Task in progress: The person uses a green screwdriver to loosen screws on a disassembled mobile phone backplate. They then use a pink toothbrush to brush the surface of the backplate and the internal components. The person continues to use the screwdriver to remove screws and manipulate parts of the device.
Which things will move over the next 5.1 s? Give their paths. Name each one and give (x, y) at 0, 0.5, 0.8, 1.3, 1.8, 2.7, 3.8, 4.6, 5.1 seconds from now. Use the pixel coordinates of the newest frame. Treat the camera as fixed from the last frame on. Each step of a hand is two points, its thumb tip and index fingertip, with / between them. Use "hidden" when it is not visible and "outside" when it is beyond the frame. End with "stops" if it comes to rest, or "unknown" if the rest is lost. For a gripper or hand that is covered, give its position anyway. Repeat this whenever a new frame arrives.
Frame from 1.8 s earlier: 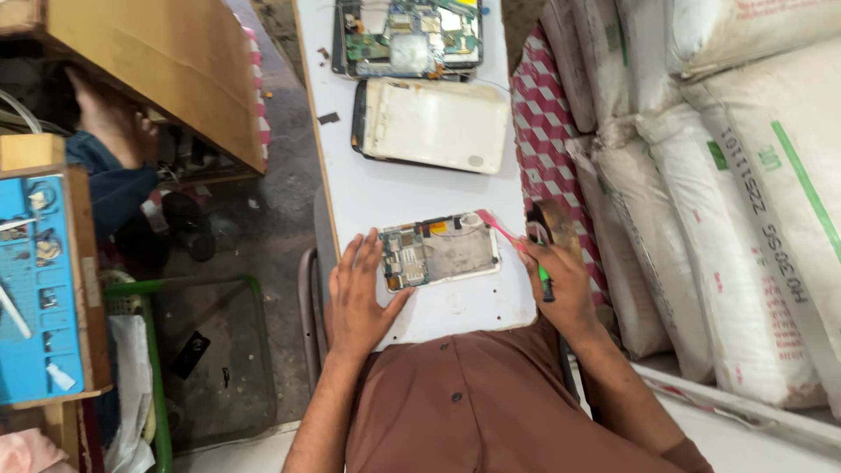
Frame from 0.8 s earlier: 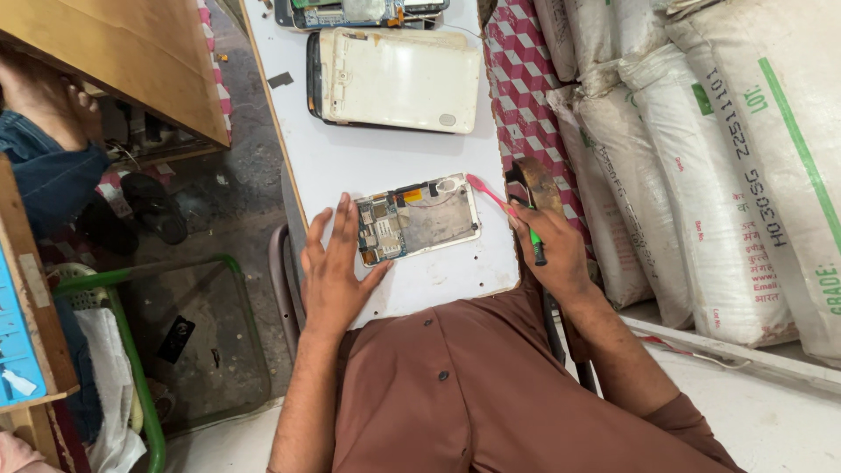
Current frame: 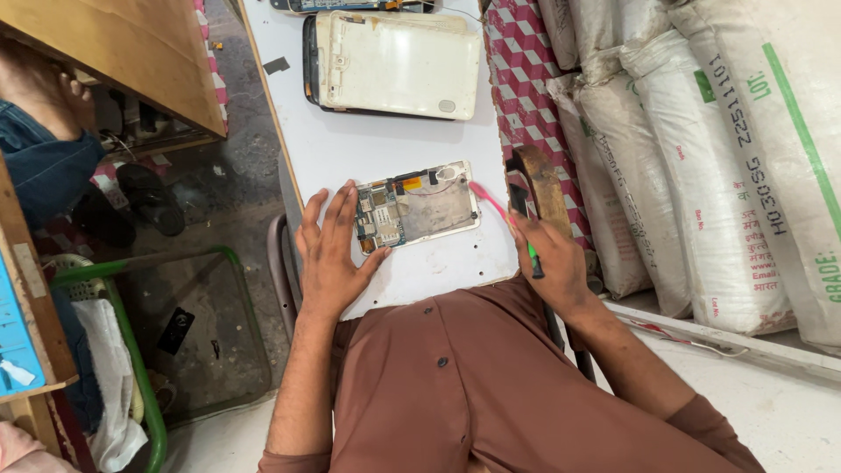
pink toothbrush: (495, 206) (492, 199) (493, 203) (497, 188) (503, 173) (471, 180) (445, 151) (416, 169) (416, 169)
green and black screwdriver: (532, 251) (520, 251) (522, 253) (526, 236) (534, 228) (517, 219) (502, 190) (478, 251) (467, 265)
opened phone with exposed circuit board: (415, 206) (417, 206) (418, 206) (421, 204) (420, 204) (412, 210) (405, 209) (392, 227) (379, 217)
left hand: (389, 254)/(353, 190) (390, 252)/(353, 189) (389, 252)/(354, 189) (389, 251)/(353, 188) (389, 250)/(353, 188) (392, 254)/(354, 191) (391, 256)/(350, 195) (380, 256)/(351, 192) (210, 306)/(219, 243)
right hand: (514, 232)/(512, 210) (507, 236)/(501, 200) (507, 237)/(504, 205) (512, 216)/(508, 190) (519, 211)/(514, 180) (493, 204)/(488, 180) (474, 170)/(475, 163) (449, 240)/(440, 211) (442, 252)/(431, 232)

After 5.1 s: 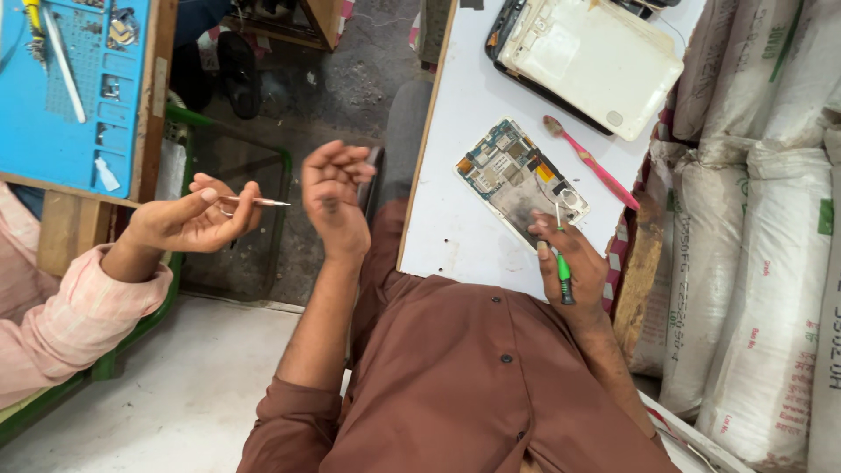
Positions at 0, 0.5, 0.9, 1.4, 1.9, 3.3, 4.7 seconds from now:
green and black screwdriver: (562, 267) (576, 198) (576, 194) (593, 185) (590, 169) (581, 185) (516, 215)
thin copper-coloured screwdriver: (243, 200) (243, 200) (270, 211) (366, 186) (373, 167) (449, 168) (421, 169)
left hand: (318, 196)/(339, 142) (234, 214)/(274, 186) (268, 205)/(308, 194) (354, 195)/(371, 210) (373, 182)/(364, 160) (444, 177)/(439, 152) (418, 171)/(414, 160)
right hand: (542, 244)/(540, 220) (600, 191)/(562, 182) (553, 187)/(544, 168) (576, 187)/(576, 170) (567, 163)/(576, 150) (555, 177)/(559, 165) (486, 209)/(494, 200)

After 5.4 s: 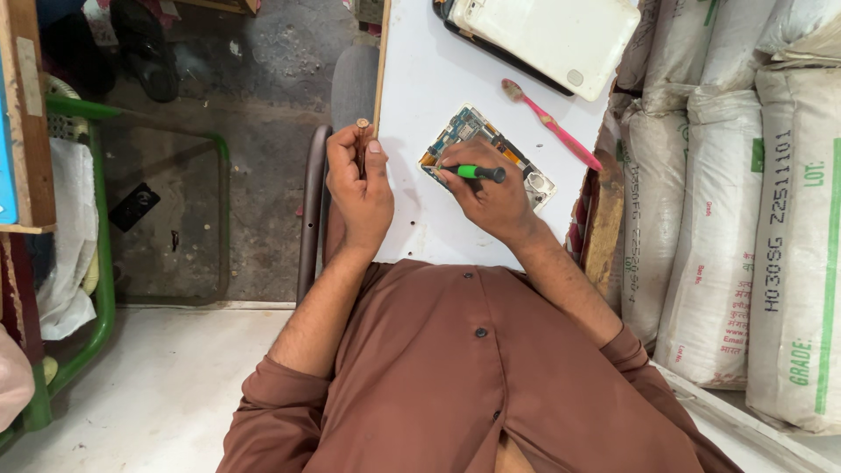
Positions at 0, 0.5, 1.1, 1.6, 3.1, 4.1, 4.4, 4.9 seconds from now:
green and black screwdriver: (468, 172) (445, 174) (449, 176) (434, 178) hidden hidden hidden hidden
thin copper-coloured screwdriver: (361, 145) (363, 146) (368, 146) (330, 147) (348, 150) (342, 149) (347, 145) (344, 142)
left hand: (372, 145)/(367, 132) (375, 145)/(370, 136) (378, 146)/(375, 138) (346, 147)/(345, 142) (359, 148)/(365, 158) (348, 144)/(354, 125) (351, 143)/(359, 129) (347, 142)/(360, 133)
right hand: (439, 174)/(448, 165) (420, 177)/(437, 167) (433, 178)/(432, 168) (420, 176)/(420, 158) (416, 186)/(416, 163) (437, 165)/(426, 151) (418, 174)/(413, 158) (432, 173)/(417, 164)

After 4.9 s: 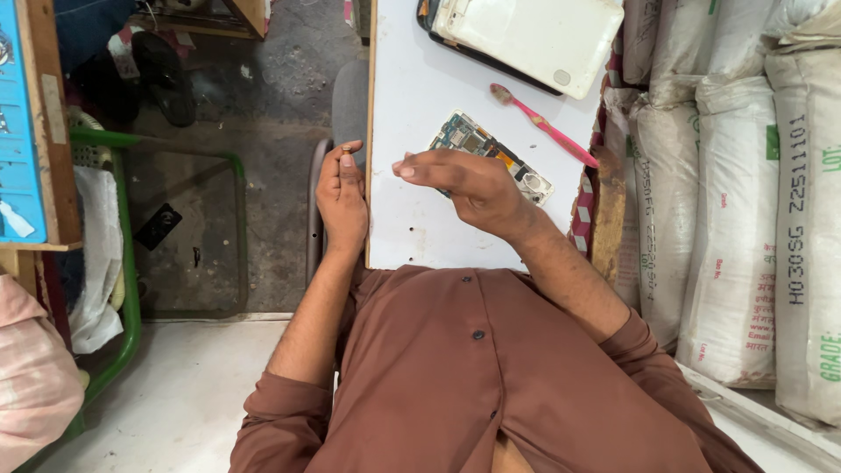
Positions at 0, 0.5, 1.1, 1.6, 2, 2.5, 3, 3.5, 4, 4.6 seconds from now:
thin copper-coloured screwdriver: (344, 155) (341, 155) (344, 154) (345, 155) (344, 157) (342, 157) (361, 164) (381, 172) stops
left hand: (347, 155)/(360, 146) (343, 155)/(357, 144) (345, 155)/(355, 142) (345, 155)/(357, 143) (346, 154)/(356, 141) (346, 159)/(341, 128) (369, 196)/(381, 166) (411, 189)/(400, 172) stops
right hand: (426, 181)/(408, 172) (417, 193)/(407, 170) (416, 176)/(405, 160) (422, 177)/(411, 163) (415, 179)/(402, 165) (412, 190)/(401, 169) (410, 184)/(412, 158) (421, 180)/(426, 154) (417, 178)/(415, 158) (414, 196)/(419, 167)

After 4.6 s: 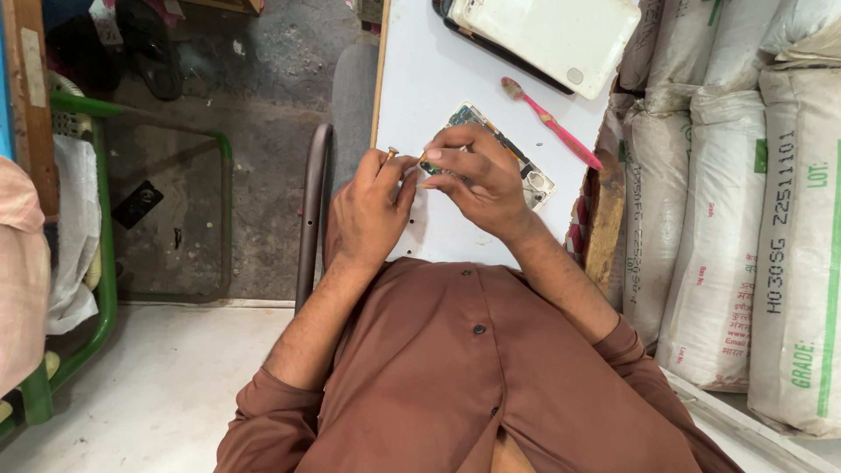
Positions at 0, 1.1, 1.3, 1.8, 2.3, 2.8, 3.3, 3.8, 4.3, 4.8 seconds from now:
green and black screwdriver: (430, 167) (435, 159) (433, 162) (498, 155) (516, 185) (516, 184) (523, 179) (522, 177) (519, 173) (526, 163)
left hand: (415, 171)/(408, 162) (414, 173)/(411, 162) (416, 172)/(410, 162) (417, 170)/(412, 163) (417, 168)/(410, 163) (415, 168)/(406, 165) (408, 169)/(400, 162) (415, 181)/(407, 158) (422, 180)/(407, 165) (427, 185)/(410, 176)
right hand: (424, 183)/(433, 152) (435, 168)/(440, 142) (431, 171)/(436, 144) (492, 164)/(523, 121) (513, 192)/(549, 153) (512, 193)/(548, 154) (520, 188)/(557, 148) (514, 183)/(551, 143) (512, 180)/(546, 139) (520, 167)/(551, 125)

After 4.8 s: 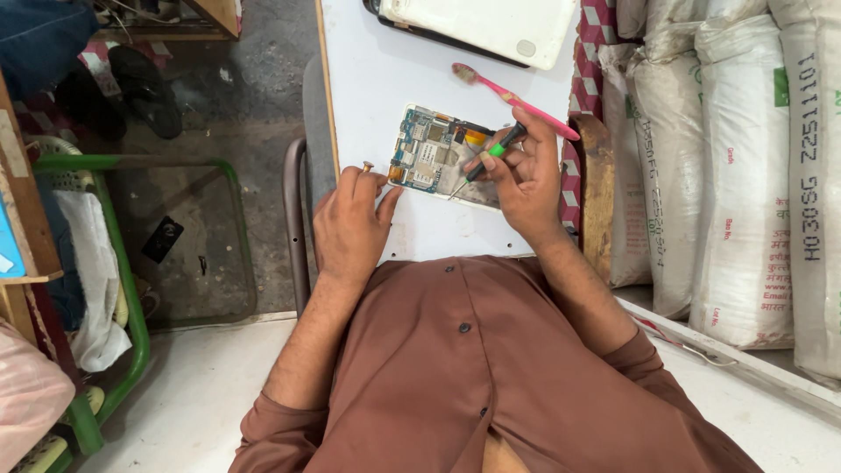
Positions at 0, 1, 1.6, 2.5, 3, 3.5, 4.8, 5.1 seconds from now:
green and black screwdriver: (494, 152) (504, 163) (486, 171) (486, 173) (483, 173) (480, 172) (484, 176) (489, 175)
thin copper-coloured screwdriver: (365, 169) (345, 166) (342, 91) outside outside outside outside outside
left hand: (399, 189)/(380, 183) (360, 195)/(377, 168) (353, 108)/(336, 56) outside outside outside outside (318, 120)/(310, 118)
right hand: (488, 157)/(514, 109) (495, 169)/(532, 121) (480, 179)/(506, 132) (476, 178)/(503, 131) (475, 180)/(500, 133) (474, 182)/(499, 137) (476, 186)/(500, 139) (481, 183)/(509, 138)

